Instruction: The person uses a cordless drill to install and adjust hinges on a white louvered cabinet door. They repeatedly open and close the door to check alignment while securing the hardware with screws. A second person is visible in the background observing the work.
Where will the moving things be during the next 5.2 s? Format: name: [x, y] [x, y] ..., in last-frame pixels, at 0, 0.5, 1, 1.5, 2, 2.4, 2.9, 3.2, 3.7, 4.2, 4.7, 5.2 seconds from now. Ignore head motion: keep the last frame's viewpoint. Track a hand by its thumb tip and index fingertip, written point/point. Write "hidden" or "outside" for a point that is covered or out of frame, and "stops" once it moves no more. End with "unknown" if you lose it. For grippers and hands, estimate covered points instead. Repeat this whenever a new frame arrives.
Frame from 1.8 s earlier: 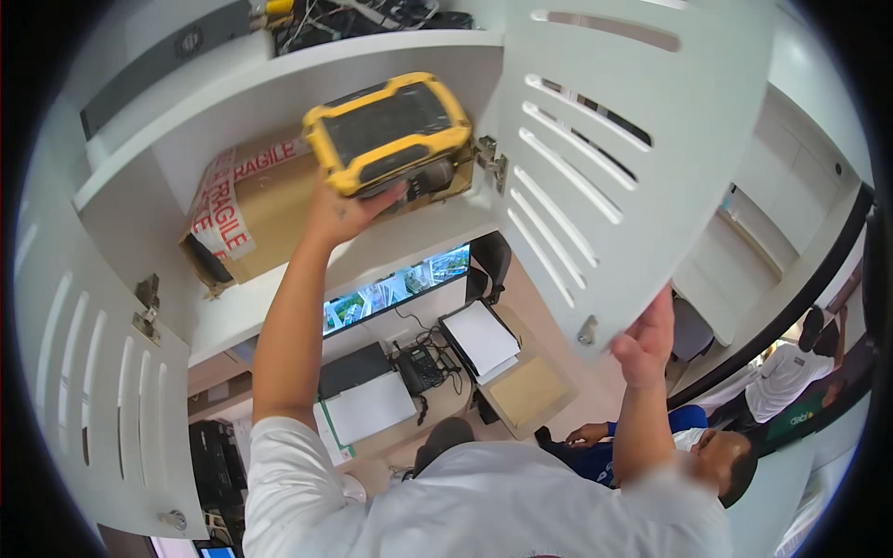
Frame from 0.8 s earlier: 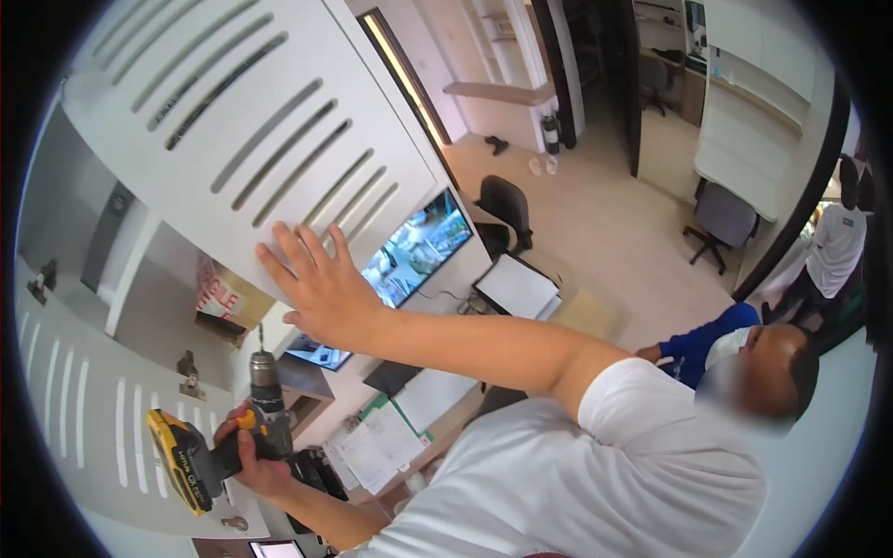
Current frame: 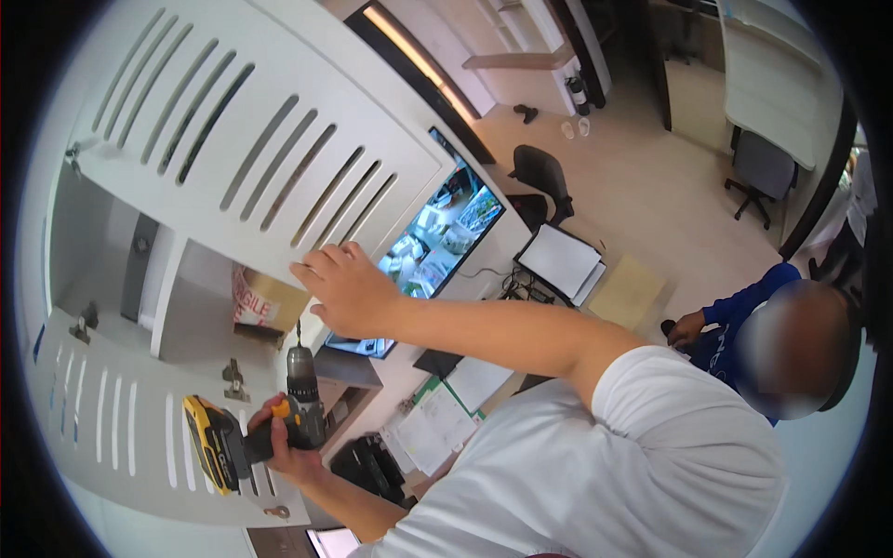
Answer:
yellow and black cordless drill: [255, 435] [266, 438] [274, 425] [279, 412] [276, 424] [281, 423] [302, 434] [308, 441] [303, 452] [293, 447] [281, 432] [274, 421]
white louvered cabinet door with keys: [258, 146] [231, 138] [231, 138] [231, 138] [231, 138] [231, 138] [230, 139] [230, 137] [235, 134] [232, 134] [223, 133] [209, 131]
left hand: [276, 422]/[264, 410] [284, 420]/[274, 411] [296, 413]/[282, 408] [301, 401]/[288, 398] [299, 410]/[285, 408] [304, 411]/[290, 407] [326, 423]/[312, 419] [329, 428]/[315, 423] [325, 437]/[312, 432] [319, 433]/[302, 426] [307, 418]/[292, 411] [302, 408]/[286, 398]
right hand: [318, 312]/[298, 273] [394, 326]/[379, 302] [333, 277]/[314, 239] [325, 273]/[317, 238] [326, 273]/[317, 240] [306, 282]/[285, 242] [208, 208]/[203, 171] [206, 218]/[202, 174] [218, 221]/[203, 176] [208, 233]/[199, 185] [196, 247]/[194, 191] [176, 275]/[182, 194]

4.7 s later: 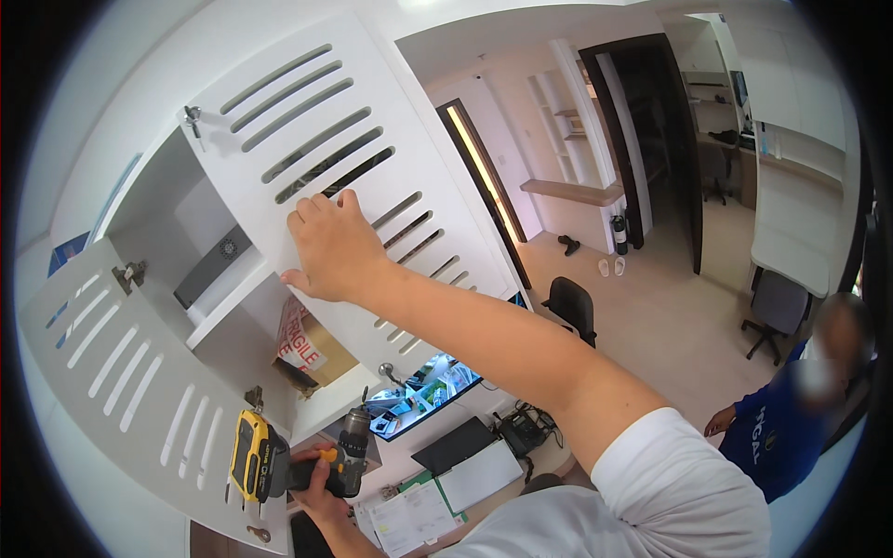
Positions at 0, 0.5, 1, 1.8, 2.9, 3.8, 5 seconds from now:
yellow and black cordless drill: [296, 467] [294, 455] [305, 445] [298, 438] [339, 431] [333, 422] [338, 423]
white louvered cabinet door with keys: [352, 195] [356, 193] [369, 181] [425, 209] [468, 144] [507, 129] [464, 141]
left hand: [327, 464]/[313, 454] [326, 454]/[313, 441] [334, 444]/[320, 432] [330, 438]/[320, 422] [370, 428]/[353, 417] [361, 420]/[347, 408] [367, 426]/[352, 412]
right hand: [289, 279]/[305, 231] [277, 296]/[307, 231] [291, 297]/[334, 214] [286, 293]/[331, 215] [483, 156]/[458, 111] [563, 121]/[486, 80] [447, 194]/[450, 109]

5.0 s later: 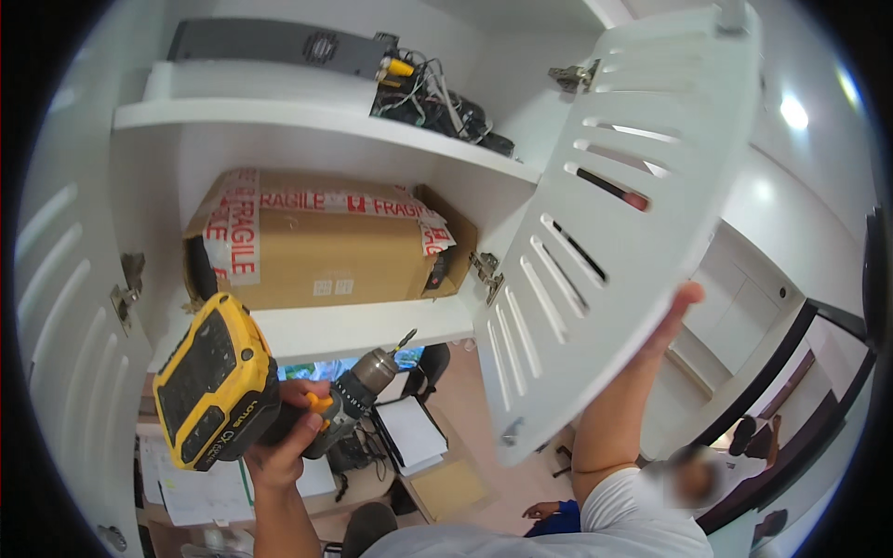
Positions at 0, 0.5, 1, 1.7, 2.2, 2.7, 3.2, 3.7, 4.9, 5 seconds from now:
yellow and black cordless drill: [269, 402] [220, 421] [216, 454] [241, 495] [283, 519] [316, 504] [371, 499] [358, 497] [338, 484] [332, 482]
white louvered cabinet door with keys: [607, 223] [490, 162] [437, 161] [446, 177] stops
white louvered cabinet door without keys: [70, 279] [70, 279] [70, 279] [70, 279] hidden [80, 105] [198, 138] [206, 139] [233, 163] [233, 163]
left hand: [317, 424]/[298, 395] [260, 426]/[241, 406] [258, 464]/[239, 442] [283, 507]/[264, 492] [319, 527]/[304, 517] [348, 529]/[336, 513] [374, 527]/[363, 511] [368, 525]/[356, 511] [353, 512]/[341, 500] [351, 509]/[336, 496]
right hand: [702, 299]/[651, 213] [424, 179]/[490, 136] [348, 165]/[404, 127] [361, 179]/[412, 136] unknown

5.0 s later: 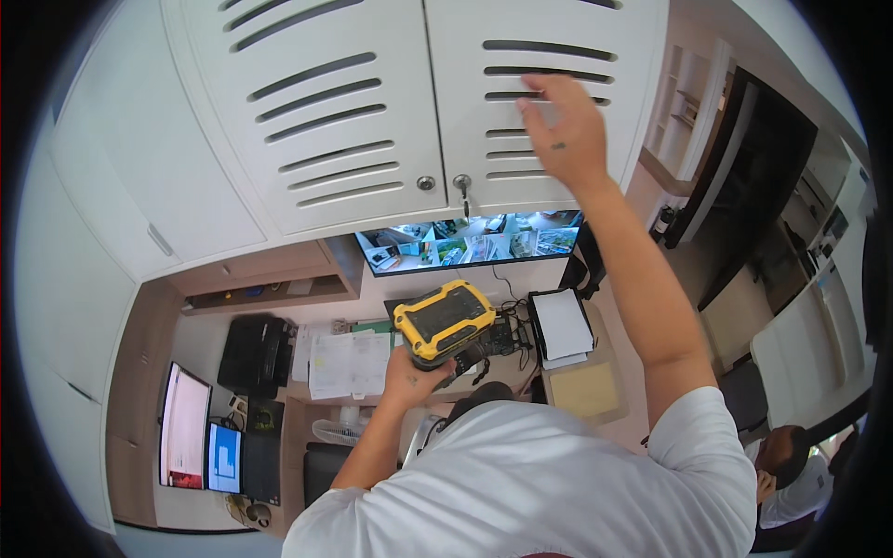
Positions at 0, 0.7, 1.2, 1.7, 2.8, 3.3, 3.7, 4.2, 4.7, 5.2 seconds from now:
yellow and black cordless drill: [444, 333] [331, 303] [303, 307] [383, 231] [575, 101] [547, 106] [550, 207] [537, 209] [536, 211] [544, 126]
white louvered cabinet door with keys: [547, 35] [520, 27] [540, 42] [632, 154] [738, 175] [742, 176] [747, 162] stops
left hand: [453, 362]/[445, 348] [366, 313]/[358, 296] [342, 310]/[330, 291] [424, 256]/[413, 231] [557, 142]/[546, 122] [551, 146]/[544, 126] [544, 203]/[545, 188] [530, 200]/[533, 185] [535, 181]/[535, 163] [536, 159]/[520, 125]
right hand: [523, 104]/[527, 83] [460, 178]/[477, 151] [476, 196]/[494, 178] [599, 232]/[603, 228] [721, 256]/[696, 220] [708, 242]/[697, 222] [707, 241]/[703, 229] [713, 249]/[702, 232] [718, 252]/[702, 231] [725, 262]/[697, 228]

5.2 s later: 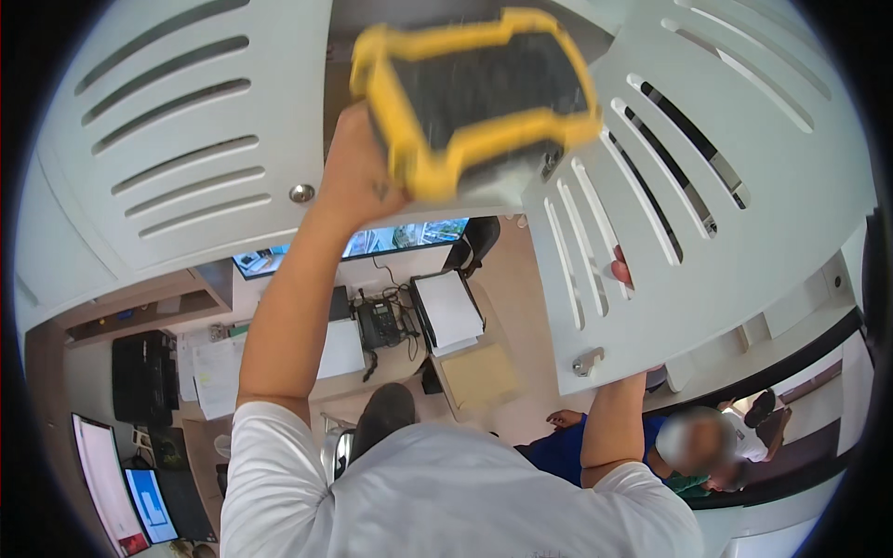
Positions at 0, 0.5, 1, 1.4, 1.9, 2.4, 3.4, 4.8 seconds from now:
yellow and black cordless drill: [467, 119] [503, 70] [505, 75] [506, 82] [509, 81] [499, 74] [397, 127] [124, 410]
white louvered cabinet door with keys: [691, 188] [694, 195] [696, 193] [692, 196] [690, 195] [688, 190] [681, 172] [466, 77]
left hand: [451, 162]/[434, 113] [475, 124]/[471, 102] [473, 127]/[473, 104] [475, 132]/[468, 103] [474, 126]/[467, 98] [474, 120]/[473, 94] [411, 196]/[395, 167] [158, 394]/[137, 377]
right hand: [665, 291]/[633, 249] [661, 272]/[638, 248] [655, 271]/[638, 247] [650, 266]/[638, 245] [639, 262]/[633, 242] [628, 255]/[628, 239] [626, 307]/[632, 246] [378, 147]/[393, 120]

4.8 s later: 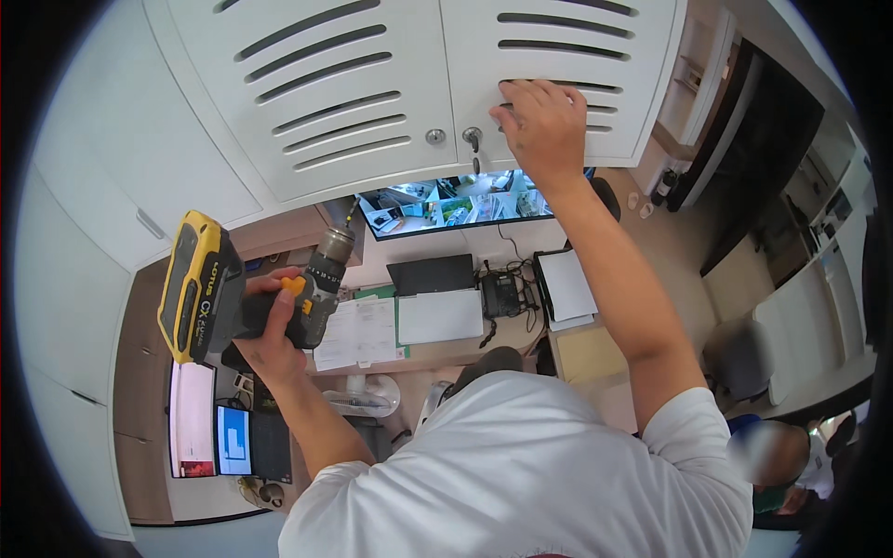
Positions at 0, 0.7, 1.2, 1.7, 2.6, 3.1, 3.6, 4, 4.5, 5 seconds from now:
yellow and black cordless drill: [251, 304] [247, 253] [379, 206] [516, 239] [469, 306] [433, 304] [431, 314] [476, 311] [512, 313] [488, 298]
white louvered cabinet door with keys: [558, 49] outside stops
left hand: [289, 294]/[272, 279] [294, 255]/[289, 229] [430, 256]/[412, 211] [516, 288]/[517, 264] [476, 338]/[471, 328] [451, 330]/[446, 326] [424, 336]/[412, 325] [475, 326]/[472, 321] [520, 320]/[519, 318] [491, 321]/[486, 315]
right hand: [498, 109]/[507, 86] [494, 323]/[499, 303] [666, 494]/[698, 483] [644, 357]/[683, 331] [532, 173]/[542, 137] [522, 155]/[525, 116] [518, 156]/[523, 126] [543, 258]/[555, 238] [536, 331]/[550, 290] [521, 145]/[540, 113]

